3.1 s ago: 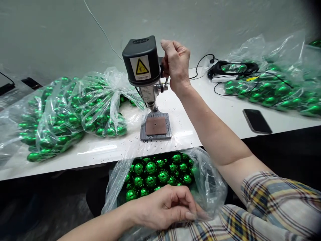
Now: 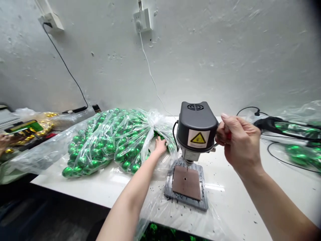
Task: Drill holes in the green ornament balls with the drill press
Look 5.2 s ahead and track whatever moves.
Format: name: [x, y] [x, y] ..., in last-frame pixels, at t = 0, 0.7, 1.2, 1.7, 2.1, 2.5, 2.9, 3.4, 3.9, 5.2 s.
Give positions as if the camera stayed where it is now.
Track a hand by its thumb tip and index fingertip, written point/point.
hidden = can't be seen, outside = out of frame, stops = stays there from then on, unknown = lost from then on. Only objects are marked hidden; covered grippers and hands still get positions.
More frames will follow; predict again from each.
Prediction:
drill press feed lever: [221, 141] [222, 143] [222, 143] [222, 143] [221, 141] [221, 140] [220, 141] [220, 145] [220, 156] [218, 150]
green ornament ball: hidden [163, 173] [171, 182] [174, 172] [181, 170] [187, 173] [188, 174] [187, 174] [188, 174] hidden
left hand: [167, 144]/[166, 141] [162, 171]/[163, 170] [168, 179]/[170, 172] [177, 175]/[172, 164] [183, 170]/[178, 164] [193, 179]/[186, 168] [193, 180]/[185, 169] [192, 181]/[185, 169] [192, 181]/[185, 170] [175, 182]/[174, 187]
right hand: [220, 114]/[228, 134] [224, 113]/[232, 131] [227, 109]/[233, 130] [229, 107]/[233, 130] [224, 104]/[232, 124] [225, 103]/[230, 123] [230, 102]/[231, 124] [224, 117]/[234, 137] [224, 154]/[235, 177] [226, 128]/[237, 152]

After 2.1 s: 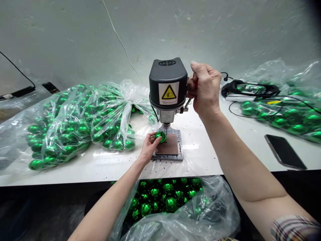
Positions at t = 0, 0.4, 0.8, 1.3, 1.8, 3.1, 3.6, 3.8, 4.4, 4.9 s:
drill press feed lever: [190, 99] [190, 99] [189, 99] [189, 103] [188, 112] [186, 106] [186, 106] [186, 106] [189, 107] [190, 105]
green ornament ball: [160, 137] [166, 138] [167, 139] [166, 140] [167, 140] hidden hidden hidden hidden hidden
green ornament ball: [152, 118] [152, 118] [152, 118] [152, 118] [152, 118] [152, 118] [145, 118] [143, 127] [160, 141] [165, 140]
left hand: [161, 136]/[157, 133] [171, 142]/[165, 135] [171, 143]/[164, 136] [170, 143]/[165, 136] [170, 144]/[164, 137] [155, 148]/[155, 152] [151, 118]/[149, 116] [141, 121]/[143, 122] [164, 145]/[160, 134] [169, 144]/[166, 134]
right hand: [193, 57]/[199, 79] [193, 55]/[198, 78] [197, 52]/[199, 80] [192, 70]/[200, 91] [191, 108]/[200, 127] [193, 82]/[201, 105] [193, 81]/[200, 105] [193, 81]/[200, 105] [194, 79]/[200, 103] [195, 70]/[201, 96]

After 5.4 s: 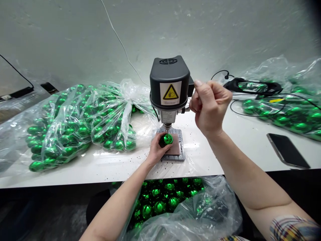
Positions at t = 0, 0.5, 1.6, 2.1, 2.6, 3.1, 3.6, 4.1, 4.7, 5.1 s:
drill press feed lever: [191, 107] [189, 115] [191, 100] [190, 102] [190, 102] [191, 101] [191, 101] [192, 98] stops
green ornament ball: [168, 139] [167, 138] [161, 142] hidden hidden hidden hidden hidden hidden hidden
green ornament ball: hidden hidden hidden hidden hidden hidden [147, 134] [151, 141] [155, 142] [162, 139]
left hand: [171, 144]/[166, 133] [171, 145]/[165, 136] [163, 148]/[158, 142] [149, 148]/[151, 148] [135, 126]/[133, 125] [137, 122]/[136, 118] [141, 130]/[147, 130] [145, 138]/[154, 139] [156, 142]/[154, 138] [166, 141]/[161, 134]
right hand: [196, 83]/[202, 107] [189, 124]/[202, 138] [191, 66]/[202, 84] [192, 63]/[200, 85] [192, 65]/[201, 84] [191, 66]/[200, 85] [192, 64]/[201, 84] [194, 55]/[198, 75] [198, 51]/[199, 76] [204, 46]/[199, 75]

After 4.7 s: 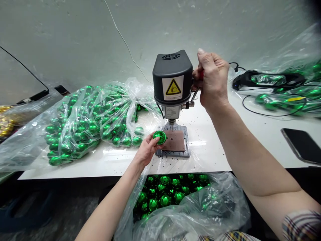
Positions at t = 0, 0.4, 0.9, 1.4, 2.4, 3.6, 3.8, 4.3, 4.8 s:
drill press feed lever: [196, 93] [196, 93] [196, 92] [192, 104] [193, 98] stops
green ornament ball: [160, 138] [167, 135] [172, 136] [172, 136] [167, 138] hidden hidden hidden hidden
green ornament ball: hidden hidden hidden hidden hidden hidden [144, 127] [137, 115] [158, 134]
left hand: [160, 137]/[159, 134] [171, 137]/[166, 130] [177, 140]/[172, 130] [177, 140]/[172, 130] [174, 143]/[167, 135] unknown
right hand: [201, 43]/[202, 69] [207, 37]/[202, 68] [207, 37]/[203, 68] [202, 84]/[203, 111] [196, 61]/[205, 85] [199, 62]/[202, 86] [199, 61]/[203, 86] [199, 60]/[204, 86] [199, 57]/[204, 85]

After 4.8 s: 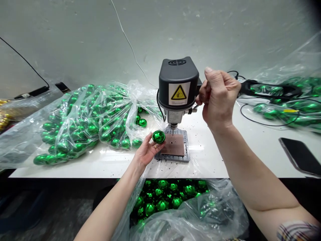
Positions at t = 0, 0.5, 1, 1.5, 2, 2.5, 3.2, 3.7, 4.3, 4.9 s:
drill press feed lever: [198, 104] [198, 104] [198, 105] [196, 109] [196, 110] [196, 116] [195, 106] [196, 104] [199, 101] [200, 100]
green ornament ball: [159, 137] [167, 135] [173, 139] [173, 140] [173, 140] [173, 139] hidden hidden hidden hidden
green ornament ball: [142, 123] [142, 123] [142, 123] [142, 123] [142, 123] [142, 123] [142, 123] [145, 118] [163, 139] [168, 138]
left hand: [154, 132]/[156, 134] [169, 137]/[164, 131] [177, 145]/[172, 134] [177, 145]/[171, 135] [175, 143]/[170, 136] [176, 143]/[170, 136] [166, 153]/[163, 152] [149, 122]/[148, 114] [159, 134]/[163, 135] [171, 139]/[166, 132]
right hand: [207, 65]/[209, 92] [206, 65]/[212, 91] [208, 66]/[211, 94] [205, 87]/[208, 112] [205, 91]/[209, 115] [195, 125]/[208, 140] [202, 76]/[211, 96] [203, 73]/[211, 96] [209, 61]/[208, 83] [213, 56]/[204, 81]

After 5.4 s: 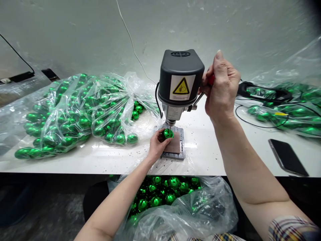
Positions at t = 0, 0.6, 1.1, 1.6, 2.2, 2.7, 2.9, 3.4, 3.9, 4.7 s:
drill press feed lever: [201, 96] [201, 96] [202, 97] [197, 110] [197, 113] [198, 102] [197, 100] [196, 98] [199, 100] [202, 100]
green ornament ball: [168, 135] [167, 134] [169, 137] [169, 137] [169, 136] [165, 138] [161, 163] hidden hidden hidden
green ornament ball: hidden hidden hidden hidden hidden [128, 113] [128, 113] [136, 107] [155, 132] [168, 135]
left hand: [172, 138]/[166, 130] [170, 136]/[166, 129] [173, 142]/[168, 133] [173, 142]/[167, 133] [173, 142]/[167, 133] [170, 143]/[164, 135] [168, 158]/[162, 149] [143, 115]/[141, 110] [152, 132]/[154, 130] [169, 141]/[165, 131]
right hand: [218, 48]/[209, 76] [219, 52]/[209, 76] [217, 52]/[212, 83] [206, 105]/[207, 128] [196, 122]/[209, 136] [211, 74]/[210, 102] [211, 64]/[212, 93] [211, 66]/[211, 93] [214, 64]/[213, 92] [220, 59]/[213, 92]

